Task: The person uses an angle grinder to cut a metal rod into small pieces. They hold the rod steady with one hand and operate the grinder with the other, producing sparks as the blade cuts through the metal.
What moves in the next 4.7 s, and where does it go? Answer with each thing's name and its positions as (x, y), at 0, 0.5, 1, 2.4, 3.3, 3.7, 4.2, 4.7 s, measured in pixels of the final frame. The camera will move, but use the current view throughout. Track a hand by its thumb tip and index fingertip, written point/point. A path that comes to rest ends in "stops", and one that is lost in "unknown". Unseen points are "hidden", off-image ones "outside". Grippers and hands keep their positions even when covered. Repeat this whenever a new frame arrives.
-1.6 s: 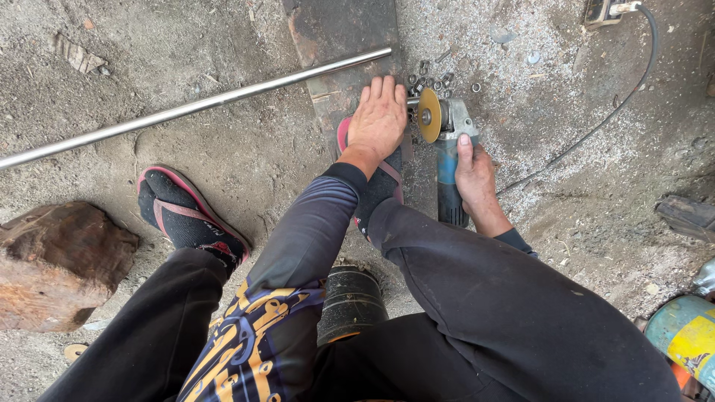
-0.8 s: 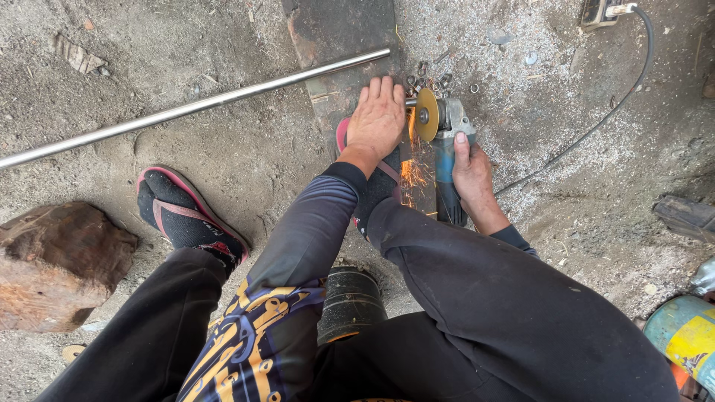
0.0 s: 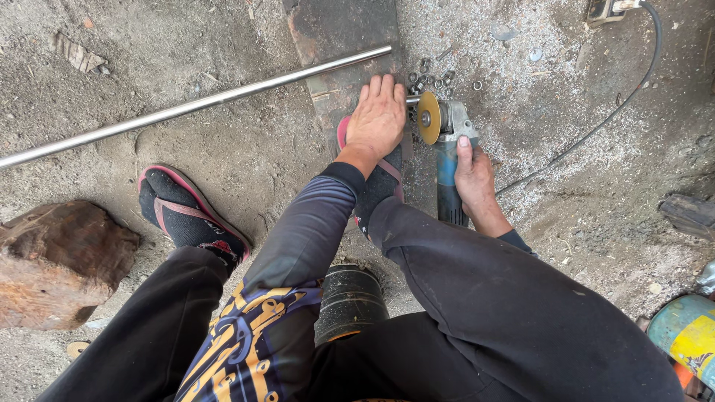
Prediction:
blue angle grinder with yellow disc: (448, 151) (448, 150) (446, 148) (446, 151) (439, 185) (421, 257) (428, 235) (407, 187)
short steel rod: (411, 99) (412, 100) (410, 99) (410, 101) (406, 128) (391, 221) (382, 198) (356, 141)
left hand: (393, 113)/(396, 93) (394, 112)/(396, 92) (395, 110)/(395, 93) (393, 115)/(396, 92) (393, 136)/(393, 117) (378, 229)/(378, 209) (364, 217)/(364, 194) (338, 157)/(337, 134)
right hand: (464, 138)/(456, 148) (465, 139)/(454, 149) (462, 137)/(455, 148) (464, 141)/(455, 149) (451, 167)/(449, 187) (434, 244)/(434, 255) (438, 222)/(435, 235) (422, 166)/(415, 170)

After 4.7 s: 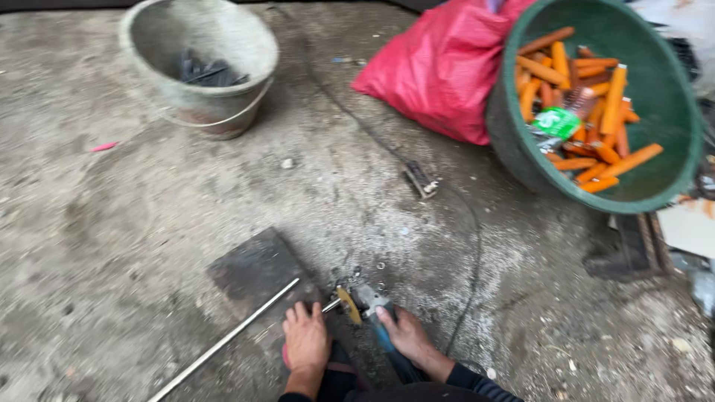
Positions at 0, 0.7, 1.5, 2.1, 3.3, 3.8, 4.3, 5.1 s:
blue angle grinder with yellow disc: (381, 328) (463, 239) (436, 231) outside (433, 302) (431, 296) stops
short steel rod: (331, 306) (414, 194) (395, 201) (407, 380) (390, 279) stops
left hand: (320, 322)/(317, 305) (400, 199)/(402, 188) (380, 212)/(388, 198) (398, 394)/(397, 380) (380, 293)/(382, 280) stops
right hand: (382, 309)/(387, 313) (480, 227)/(465, 235) (446, 218)/(438, 224) (457, 389)/outside (436, 288)/(433, 293) (433, 285)/(433, 286) (432, 281)/(435, 283) (433, 283)/(434, 292)

